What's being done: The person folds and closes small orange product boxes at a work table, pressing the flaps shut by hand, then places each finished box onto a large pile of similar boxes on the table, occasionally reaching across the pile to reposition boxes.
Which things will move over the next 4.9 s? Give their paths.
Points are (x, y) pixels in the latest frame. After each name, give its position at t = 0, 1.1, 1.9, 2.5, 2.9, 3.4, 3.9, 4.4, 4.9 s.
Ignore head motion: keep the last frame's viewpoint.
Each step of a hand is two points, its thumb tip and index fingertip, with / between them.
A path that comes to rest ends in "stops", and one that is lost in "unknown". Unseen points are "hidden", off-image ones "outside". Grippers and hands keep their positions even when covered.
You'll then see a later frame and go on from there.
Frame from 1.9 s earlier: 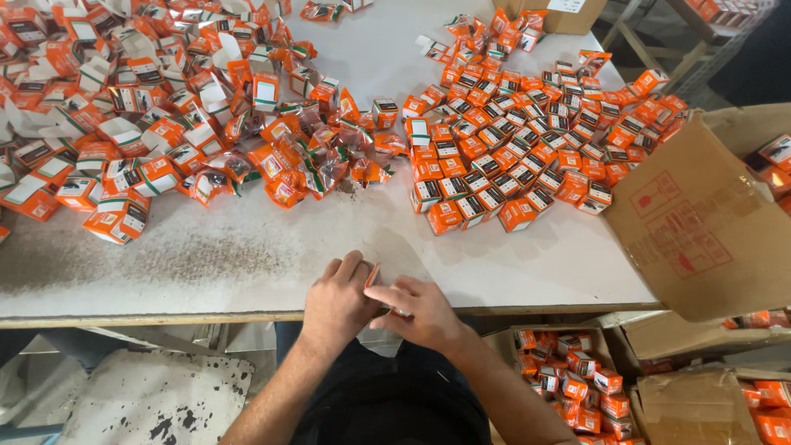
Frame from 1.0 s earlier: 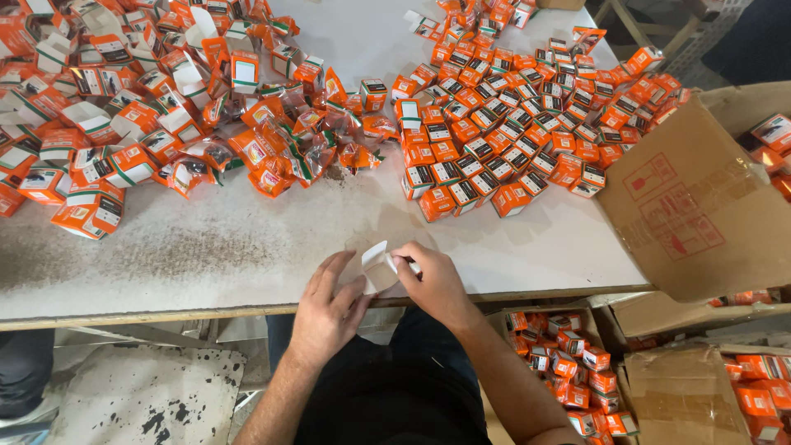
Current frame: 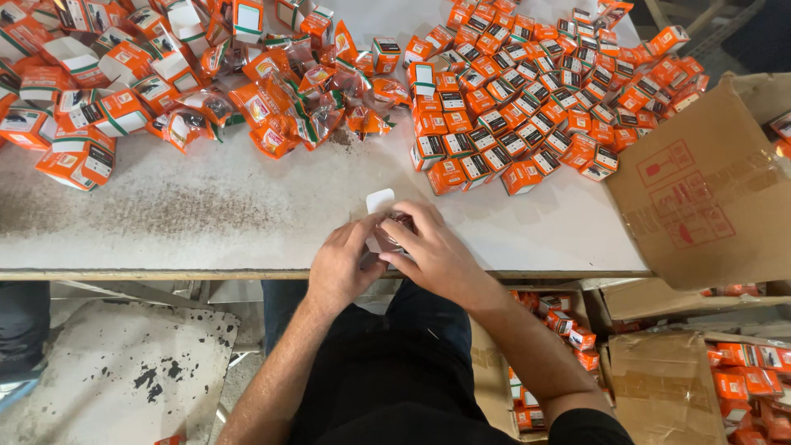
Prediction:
small orange product box: (382, 231) (393, 236) (395, 246) (408, 232) (485, 142) (519, 112) stops
small orange product box: (421, 78) (421, 78) (421, 78) (421, 78) (421, 78) (426, 81) (398, 71) (378, 221) (391, 250)
orange and clear plastic packet: (367, 122) (367, 122) (367, 122) (367, 122) (372, 117) (364, 203) (399, 226) (399, 245) (418, 248)
left hand: (384, 262)/(379, 216) (387, 261)/(387, 237) (385, 262)/(376, 242) (381, 254)/(384, 228) (373, 140)/(389, 113) (404, 73)/(436, 55) (383, 89)/(406, 52) (381, 261)/(368, 221) (369, 275)/(384, 252)
right hand: (385, 257)/(385, 223) (394, 252)/(389, 224) (399, 270)/(393, 240) (417, 246)/(411, 228) (480, 158)/(481, 141) (357, 225)/(356, 197) (394, 235)/(384, 214) (374, 243)/(383, 227) (413, 246)/(411, 232)

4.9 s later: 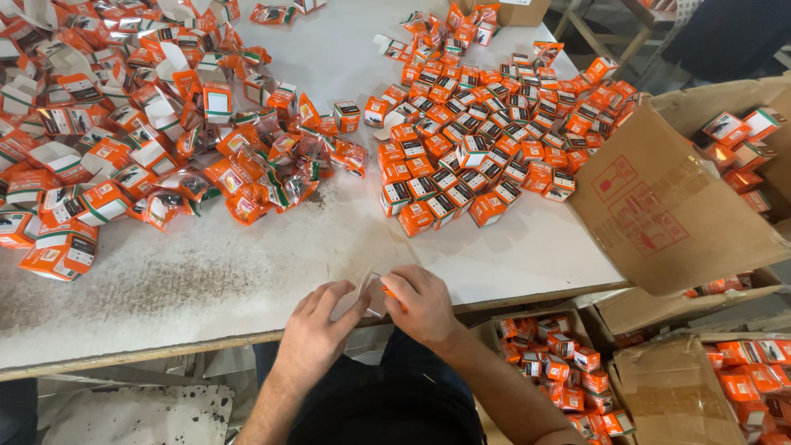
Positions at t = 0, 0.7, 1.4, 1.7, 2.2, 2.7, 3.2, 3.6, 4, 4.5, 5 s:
small orange product box: (370, 297) (360, 274) (354, 276) (362, 272) (358, 277) (357, 269) (357, 272) (365, 281) (365, 286) (362, 285) (412, 220)
orange and clear plastic packet: (392, 292) (387, 275) (354, 281) (365, 279) (358, 286) hidden hidden hidden hidden hidden hidden
left hand: (350, 325)/(361, 300) (361, 301)/(355, 267) (362, 310)/(350, 261) (365, 304)/(358, 272) (369, 304)/(358, 268) (357, 304)/(355, 276) (352, 302)/(353, 281) (360, 305)/(352, 287) (362, 304)/(338, 284) (356, 306)/(349, 292) (339, 216)/(336, 191)
right hand: (390, 290)/(385, 276) (381, 302)/(392, 254) (374, 301)/(355, 286) (388, 280)/(364, 257) (378, 288)/(363, 270) (366, 289)/(363, 272) (368, 293)/(362, 262) (372, 282)/(373, 256) (366, 295)/(358, 279) (373, 295)/(364, 275) (409, 232)/(418, 215)

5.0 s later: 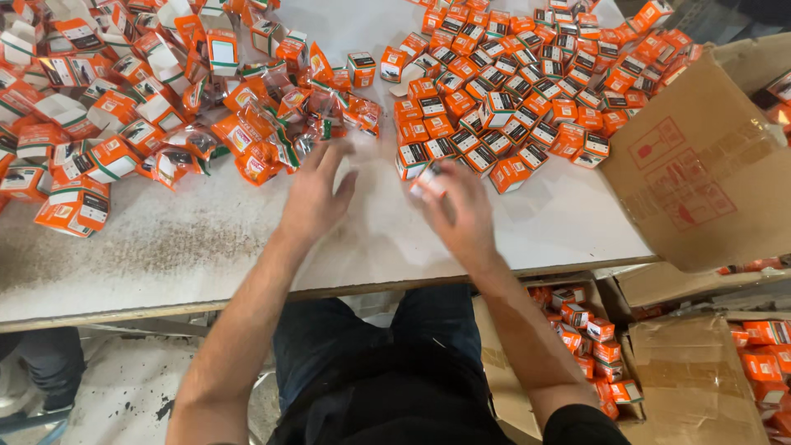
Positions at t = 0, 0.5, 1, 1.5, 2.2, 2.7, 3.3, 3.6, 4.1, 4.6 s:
small orange product box: (429, 183) (466, 126) stops
small orange product box: (418, 72) (418, 72) (422, 71) (413, 33) (364, 233) (370, 216) (368, 230) (374, 235) stops
small orange product box: (393, 64) (393, 64) (393, 64) (373, 39) (395, 62) stops
orange and clear plastic packet: (361, 115) (371, 171) (371, 236) (392, 239) (394, 239) (404, 217) (403, 233) (432, 243) (376, 247) (375, 249)
left hand: (352, 178)/(349, 151) (370, 166)/(360, 153) (437, 81)/(434, 72) (424, 26)/(426, 2) (342, 267)/(354, 250) (369, 249)/(351, 234) (370, 261)/(363, 213) (370, 274)/(367, 221) (374, 272)/(369, 227) (375, 272)/(371, 235)
right hand: (425, 196)/(435, 178) (384, 233)/(387, 183) (371, 276)/(361, 245) (387, 262)/(379, 247) (376, 229)/(378, 217) (384, 222)/(382, 208) (394, 242)/(398, 210) (410, 259)/(434, 220) (390, 255)/(377, 242) (382, 267)/(379, 240)

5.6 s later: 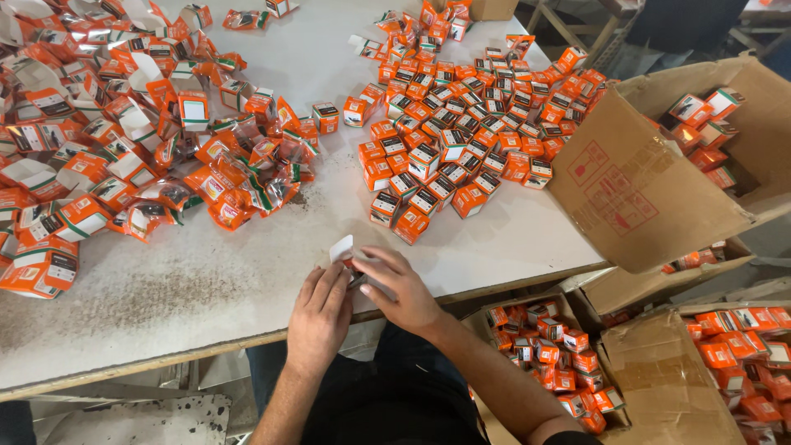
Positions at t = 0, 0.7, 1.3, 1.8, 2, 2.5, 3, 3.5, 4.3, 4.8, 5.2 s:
small orange product box: (347, 266) (354, 272) (354, 286) (353, 281) (359, 275) (425, 200) stops
small orange product box: (371, 95) (371, 95) (371, 95) (371, 95) (371, 95) (371, 95) (371, 95) (379, 90) (357, 206) (330, 283) (340, 273)
orange and clear plastic packet: (279, 189) (279, 189) (279, 189) (279, 189) (279, 189) (316, 211) (352, 281) (373, 276) (406, 268) (353, 293) (376, 267)
left hand: (344, 297)/(346, 269) (349, 301)/(348, 279) (349, 304)/(332, 280) (350, 305)/(350, 288) (350, 308)/(346, 282) (316, 217)/(319, 205) (338, 108)/(341, 89) (397, 105)/(387, 69) (349, 226)/(350, 175) (303, 309)/(319, 287) (317, 305)/(326, 278)
right hand: (365, 287)/(358, 255) (361, 279)/(357, 257) (358, 301)/(349, 279) (363, 301)/(352, 286) (369, 288)/(359, 274) (382, 246)/(377, 222) (345, 307)/(344, 277) (354, 310)/(354, 297) (412, 245)/(385, 237) (343, 310)/(337, 260) (362, 266)/(362, 254)

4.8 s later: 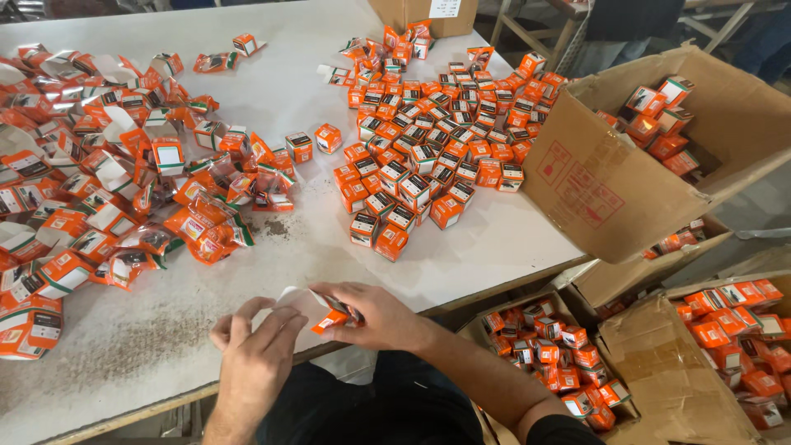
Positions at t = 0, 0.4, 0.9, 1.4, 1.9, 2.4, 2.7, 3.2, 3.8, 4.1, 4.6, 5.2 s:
small orange product box: (314, 309) (324, 298) (335, 294) (332, 292) (335, 291) (337, 294) (337, 289) (337, 292) (343, 300) (345, 302) (338, 300) (380, 208)
orange and clear plastic packet: (336, 316) (358, 288) (367, 307) (333, 290) (336, 300) (335, 302) hidden hidden hidden hidden hidden hidden
orange and clear plastic packet: (218, 241) (218, 241) (218, 241) (218, 241) (218, 241) (218, 241) (218, 241) (218, 241) (218, 241) (218, 241) (218, 241) (252, 243)
left hand: (290, 339)/(302, 315) (305, 332)/(311, 305) (342, 316)/(323, 282) (344, 320)/(324, 282) (342, 323)/(328, 294) (346, 322)/(328, 290) (341, 323)/(332, 299) (341, 323)/(332, 304) (341, 323)/(321, 305) (346, 323)/(323, 303) (340, 322)/(335, 306) (249, 271)/(254, 262)
right hand: (329, 335)/(319, 286) (345, 288)/(344, 277) (368, 327)/(366, 280) (341, 305)/(334, 292) (358, 304)/(337, 291) (353, 304)/(343, 284) (343, 314)/(342, 290) (352, 310)/(340, 295) (349, 313)/(339, 293) (349, 310)/(341, 294) (349, 318)/(339, 303) (373, 230)/(366, 216)

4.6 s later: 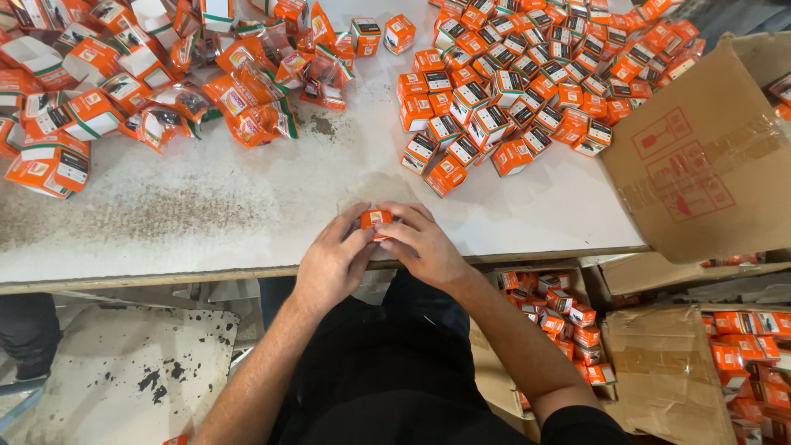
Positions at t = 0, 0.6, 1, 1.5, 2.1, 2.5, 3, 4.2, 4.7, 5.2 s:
small orange product box: (376, 224) (448, 135) (462, 121) stops
small orange product box: (56, 152) (56, 152) (33, 139) (5, 123) (357, 200) (364, 208) (372, 210) (377, 214) (376, 207) (384, 206)
orange and clear plastic packet: (262, 124) (296, 137) (347, 212) (362, 209) (388, 204) (401, 228) (400, 206) (377, 216) (377, 220) hidden
left hand: (373, 247)/(373, 229) (285, 167)/(292, 159) (111, 140)/(59, 110) (76, 111)/outside (328, 220)/(356, 202) (344, 236)/(355, 217) (378, 241)/(364, 223) (378, 242)/(370, 213) (381, 239)/(370, 202) (377, 241)/(377, 212)
right hand: (383, 245)/(377, 227) (434, 158)/(433, 140) (342, 231)/(335, 203) (369, 211)/(361, 204) (385, 190)/(378, 177) (381, 227)/(373, 190) (383, 197)/(392, 191) (389, 232)/(379, 197) (388, 221)/(380, 204) (379, 229)/(377, 207)

